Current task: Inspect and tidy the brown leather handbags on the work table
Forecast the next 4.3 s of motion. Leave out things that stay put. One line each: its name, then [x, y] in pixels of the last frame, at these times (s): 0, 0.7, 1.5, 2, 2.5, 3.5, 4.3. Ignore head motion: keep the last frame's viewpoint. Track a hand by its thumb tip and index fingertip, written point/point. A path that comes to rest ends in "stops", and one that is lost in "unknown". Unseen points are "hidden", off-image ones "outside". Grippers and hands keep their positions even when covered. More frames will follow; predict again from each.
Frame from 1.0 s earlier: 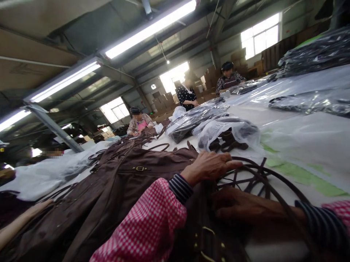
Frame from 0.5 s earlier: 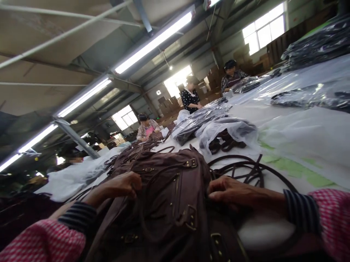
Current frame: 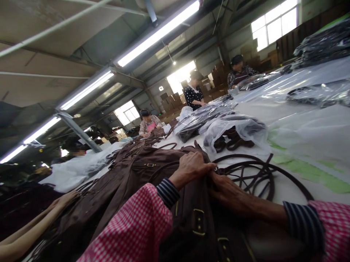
brown leather handbag: [172, 207] [170, 202] [157, 205] [162, 193] [160, 201] stops
left hand: [212, 165]/[200, 168] [186, 164]/[189, 163] [176, 177]/[173, 179] [179, 172]/[181, 174] [175, 176]/[181, 176] stops
right hand: [209, 190]/[201, 176] [207, 192]/[197, 190] [204, 189]/[206, 196] [204, 192]/[206, 195] [186, 169]/[187, 169] stops

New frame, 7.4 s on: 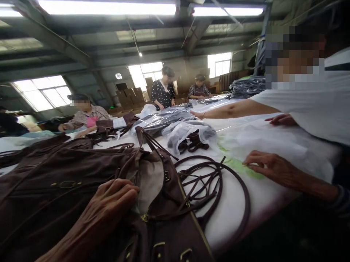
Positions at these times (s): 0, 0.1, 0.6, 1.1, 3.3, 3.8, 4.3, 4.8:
brown leather handbag: [93, 207] [92, 208] [91, 240] [79, 247] [125, 164] [120, 171] [114, 178] [109, 185]
small green label: [253, 171] [250, 170] [218, 168] [139, 190] hidden hidden hidden hidden
left hand: [132, 196]/[136, 198] [130, 196]/[136, 199] [134, 200]/[131, 208] [133, 207]/[134, 204] unknown
right hand: [248, 166]/[244, 170] [245, 165]/[241, 169] [214, 161]/[212, 164] [144, 186]/[145, 186] [139, 189]/[137, 192] [173, 176]/[164, 176] [233, 161]/[236, 164] [234, 165]/[236, 168]

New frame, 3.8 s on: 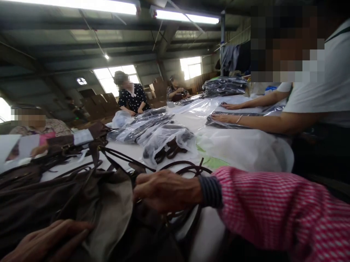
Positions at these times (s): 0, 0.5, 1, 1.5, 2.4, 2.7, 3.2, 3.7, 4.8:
brown leather handbag: [67, 212] [59, 225] [49, 240] outside outside outside outside outside outside
bundled brown shoulder strap: hidden hidden hidden hidden [164, 157] [168, 156] [175, 184] [188, 197] [188, 197]
right hand: [146, 199]/[134, 203] [213, 162]/[216, 165] [214, 167]/[217, 168] [208, 194]/[214, 201] [162, 196]/[169, 200] [177, 159]/[174, 160] [185, 186]/[182, 194] [190, 179]/[195, 181] [177, 166]/[181, 168]

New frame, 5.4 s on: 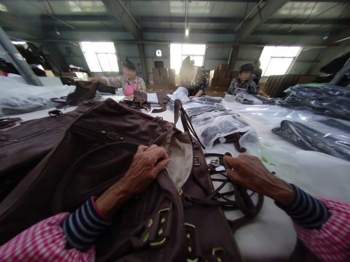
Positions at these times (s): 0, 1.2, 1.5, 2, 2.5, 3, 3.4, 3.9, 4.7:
brown leather handbag: [129, 176] [128, 177] [129, 177] [130, 176] [128, 185] [124, 192] [125, 193] [123, 195] [131, 187]
bundled brown shoulder strap: [238, 185] [235, 186] [232, 181] [228, 179] [210, 183] [183, 190] [182, 190] [181, 191] [180, 182]
left hand: [170, 161]/[165, 165] [170, 161]/[165, 165] [170, 160]/[166, 165] [168, 160]/[163, 165] [166, 160]/[162, 166] [166, 160]/[160, 167] [165, 161]/[161, 168] [166, 164]/[163, 169] [157, 171]/[161, 170]
right hand: [232, 168]/[232, 170] [226, 163]/[227, 165] [222, 159]/[219, 158] [217, 156]/[216, 158] unknown

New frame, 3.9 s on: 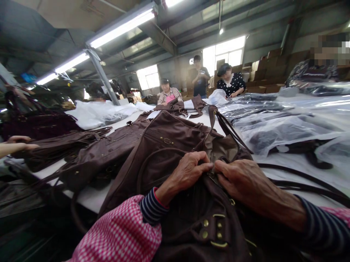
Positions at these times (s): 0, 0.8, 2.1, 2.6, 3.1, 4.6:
brown leather handbag: [178, 186] [184, 180] [174, 163] [170, 165] [168, 164] [178, 177]
bundled brown shoulder strap: [231, 195] [226, 185] hidden hidden hidden [241, 187]
left hand: [213, 165]/[209, 170] [204, 171]/[208, 171] [222, 168]/[220, 155] [219, 166]/[217, 167] [217, 164]/[216, 166] [219, 163]/[218, 170]
right hand: [222, 175]/[221, 177] [222, 174]/[209, 168] [214, 158]/[218, 165] [214, 166]/[216, 170] [237, 162]/[240, 168] [216, 160]/[221, 168]

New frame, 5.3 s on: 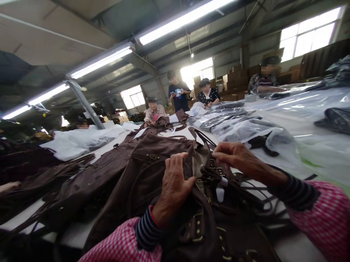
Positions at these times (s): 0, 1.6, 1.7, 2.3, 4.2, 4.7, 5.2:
brown leather handbag: [167, 193] [171, 197] [172, 195] [170, 181] [178, 194] [178, 207] [179, 209]
left hand: [192, 177]/[189, 158] [195, 159]/[194, 160] [199, 166]/[200, 164] [203, 135]/[198, 137] [190, 130]/[189, 132] [210, 168]/[215, 166] [211, 167]/[215, 163]
right hand: [211, 158]/[216, 163] [200, 188]/[195, 186] [204, 188]/[202, 189] [206, 148]/[201, 148] [218, 178]/[221, 181] [223, 186]/[226, 188] [231, 231]/[227, 227]

